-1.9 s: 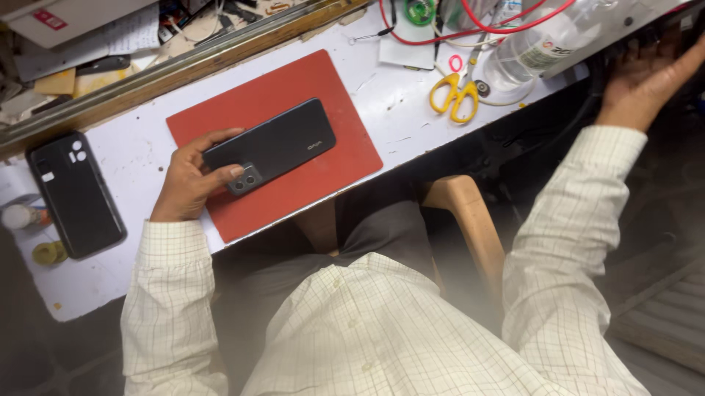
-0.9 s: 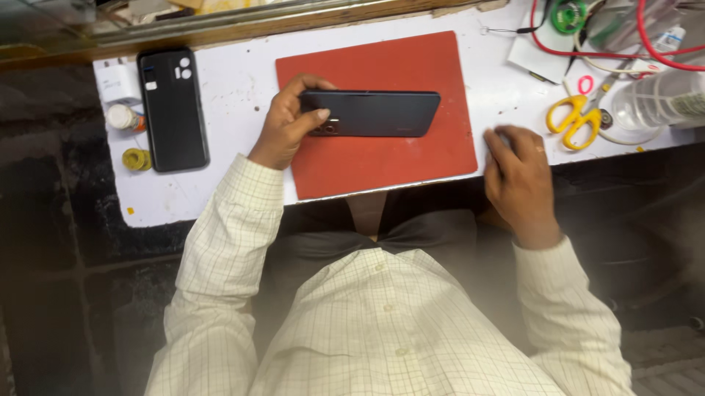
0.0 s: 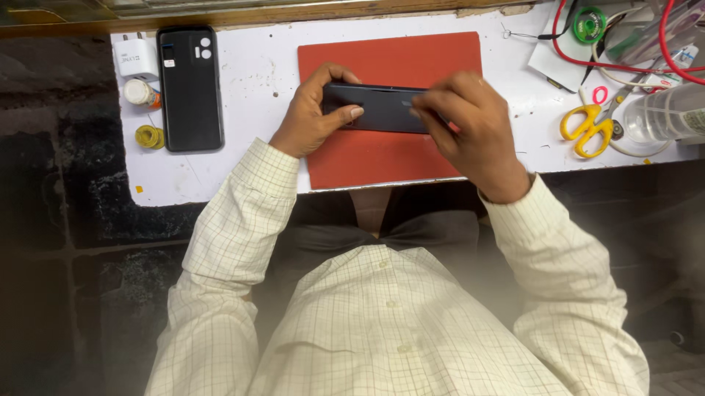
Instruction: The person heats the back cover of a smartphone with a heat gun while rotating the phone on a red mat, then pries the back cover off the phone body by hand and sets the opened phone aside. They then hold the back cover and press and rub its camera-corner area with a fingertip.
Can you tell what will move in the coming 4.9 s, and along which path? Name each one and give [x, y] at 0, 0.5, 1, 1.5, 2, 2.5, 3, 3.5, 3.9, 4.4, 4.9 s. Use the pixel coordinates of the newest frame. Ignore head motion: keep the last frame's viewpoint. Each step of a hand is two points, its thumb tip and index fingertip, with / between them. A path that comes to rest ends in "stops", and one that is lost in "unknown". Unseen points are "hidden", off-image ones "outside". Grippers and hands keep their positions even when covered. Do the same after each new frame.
small thin metal pry blade: [409, 103] [400, 89] [399, 89] [406, 89] [407, 93] [414, 95] [430, 98] [445, 100] [448, 102] [461, 104] [462, 106]
left hand: [360, 110]/[354, 86] [363, 110]/[356, 87] [362, 110]/[355, 88] [368, 112]/[357, 81] [396, 117]/[393, 96] [395, 111]/[391, 95] [417, 116]/[402, 89] [415, 115]/[403, 94] [422, 119]/[416, 91] [443, 127]/[432, 93] [442, 126]/[437, 95]
right hand: [421, 110]/[425, 104] [413, 95]/[411, 88] [410, 95]/[407, 87] [427, 91]/[415, 86] [427, 89]/[416, 86] [434, 94]/[423, 87] [429, 86]/[422, 84] [459, 95]/[449, 90] [462, 102]/[452, 93] [471, 105]/[467, 94] [472, 110]/[473, 100]

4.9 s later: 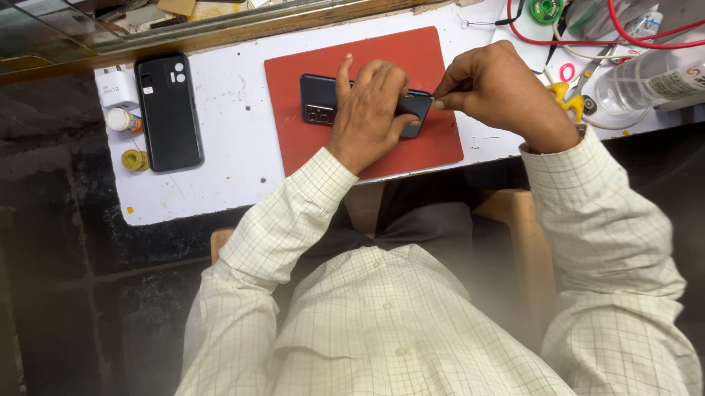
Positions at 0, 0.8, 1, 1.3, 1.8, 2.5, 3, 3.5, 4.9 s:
smartphone body: [366, 103] [358, 105] [356, 104] [354, 101] [353, 92] [351, 76] [377, 72] [371, 67] [377, 73]
black phone back cover: [366, 107] [358, 108] [356, 107] [353, 105] [352, 96] [351, 79] [377, 74] [372, 69] [377, 75]
small thin metal pry blade: [432, 99] [423, 113] [419, 110] [415, 108] [408, 86] [394, 45] hidden hidden hidden
left hand: [417, 120]/[405, 91] [419, 131]/[416, 96] [415, 131]/[409, 99] [414, 130]/[402, 92] [415, 98]/[393, 71] [415, 90]/[377, 31] [405, 36]/[384, 4] outside/[383, 11] [427, 71]/[388, 11]
right hand: [441, 102]/[442, 92] [429, 114]/[431, 108] [423, 114]/[428, 107] [420, 112]/[423, 107] [418, 85]/[422, 80] [403, 52]/[402, 40] [417, 18]/[404, 1] [400, 5]/outside [422, 25]/[412, 9]

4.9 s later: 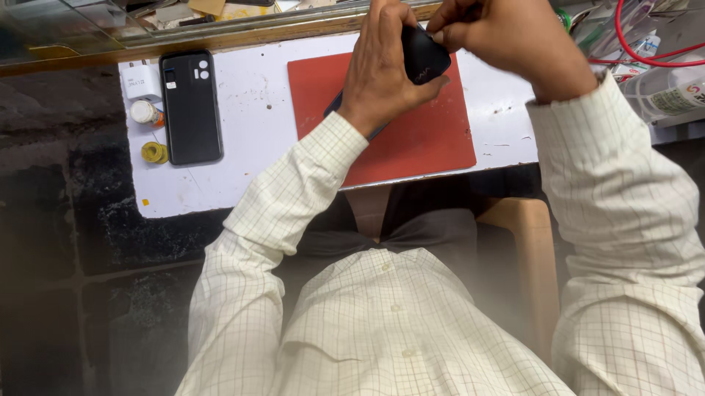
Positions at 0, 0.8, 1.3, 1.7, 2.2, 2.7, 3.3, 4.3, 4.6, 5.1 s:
smartphone body: [394, 79] [384, 86] [382, 83] [375, 87] [367, 90] [376, 93] [361, 96] [381, 114] [380, 109] [385, 109]
black phone back cover: [394, 81] [387, 89] [383, 87] [375, 89] [367, 93] [375, 97] [359, 100] [382, 119] stops
small thin metal pry blade: hidden [433, 70] [426, 67] [417, 70] [403, 68] hidden hidden [423, 68] [423, 62] hidden
left hand: [441, 80]/[410, 21] [441, 90]/[386, 59] [429, 92]/[407, 48] [422, 83]/[383, 54] [403, 48]/[358, 43] [353, 49]/[334, 57] [316, 54]/[312, 69] [361, 110]/[348, 108] [353, 115]/[351, 114] [349, 118]/[350, 120]
right hand: [441, 36]/[432, 21] [446, 66]/[437, 58] [435, 63]/[431, 57] [431, 67]/[430, 65] [409, 61]/[410, 60] [392, 64]/[385, 59] [395, 63]/[402, 56] [429, 66]/[428, 62] [432, 63]/[430, 56] [429, 84]/[424, 80]

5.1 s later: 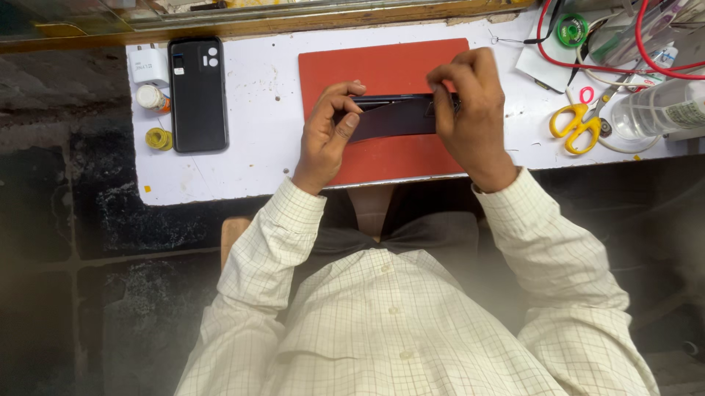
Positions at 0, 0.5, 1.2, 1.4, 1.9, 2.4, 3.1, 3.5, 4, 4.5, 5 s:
left hand: [357, 115]/[358, 116] [355, 114]/[362, 115] [421, 118]/[388, 104] [422, 117]/[391, 114] [424, 125]/[397, 105] [449, 118]/[418, 94] [450, 120]/[428, 91] [456, 120]/[436, 94] [454, 121]/[437, 97] [451, 126]/[446, 101] [445, 119]/[443, 109]
right hand: [442, 84]/[437, 79] [429, 100]/[422, 95] [433, 89]/[427, 83] [430, 87]/[428, 84] [446, 101]/[443, 94] [448, 100]/[439, 93] [469, 96]/[458, 91] [468, 102]/[462, 96] [463, 98]/[463, 94] stops

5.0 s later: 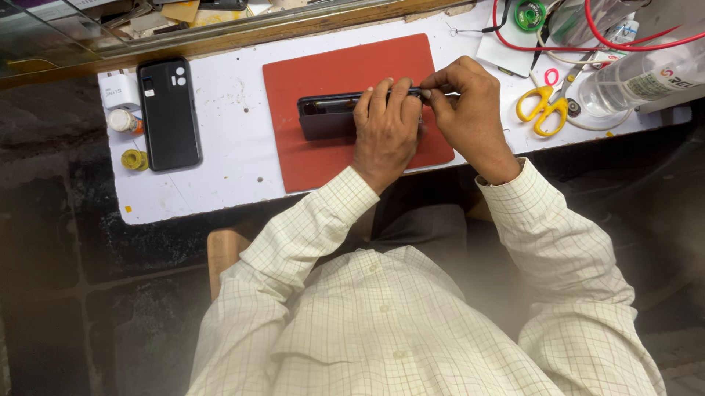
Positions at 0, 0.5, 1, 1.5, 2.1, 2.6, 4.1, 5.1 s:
smartphone body: [360, 105] [360, 111] [360, 113] [360, 111] [359, 112] [355, 95] [195, 112] [179, 113]
black phone back cover: [361, 124] [362, 133] [363, 144] [364, 148] [364, 150] [348, 149] [185, 307] [261, 121]
small thin metal pry blade: [420, 91] [420, 92] [420, 88] [441, 77] hidden hidden hidden hidden
left hand: [417, 114]/[412, 104] [409, 117]/[410, 107] [404, 149]/[404, 145] [401, 157]/[400, 144] [399, 147]/[407, 123] [384, 167]/[384, 156] [197, 314]/[168, 306] [275, 134]/[288, 125]
right hand: [431, 88]/[428, 84] [430, 88]/[427, 86] [429, 86]/[427, 84] [445, 75]/[445, 69] [411, 110]/[412, 79] [401, 84]/[396, 84] [165, 52]/[172, 55] [332, 151]/[298, 83]

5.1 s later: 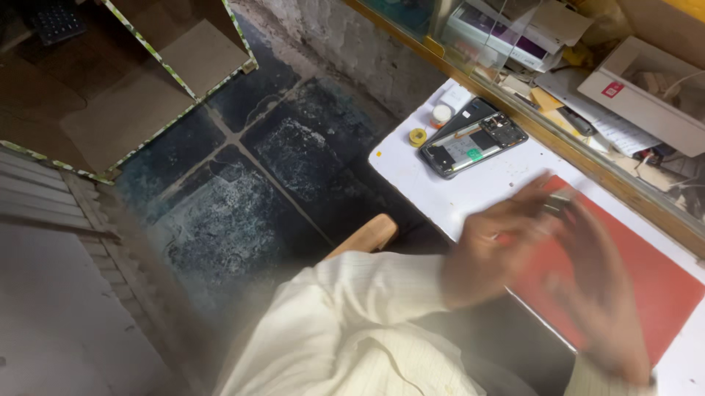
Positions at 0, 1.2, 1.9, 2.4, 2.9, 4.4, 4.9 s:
black phone back cover: [548, 211] [556, 254] [565, 258] [582, 265] [572, 276] [617, 311] [659, 310]
left hand: [548, 229]/[559, 232] [536, 241]/[530, 254] [544, 247]/[542, 248] [550, 247]/[548, 258] [585, 224]/[569, 234] [667, 273]/[657, 262] [649, 278]/[660, 264]

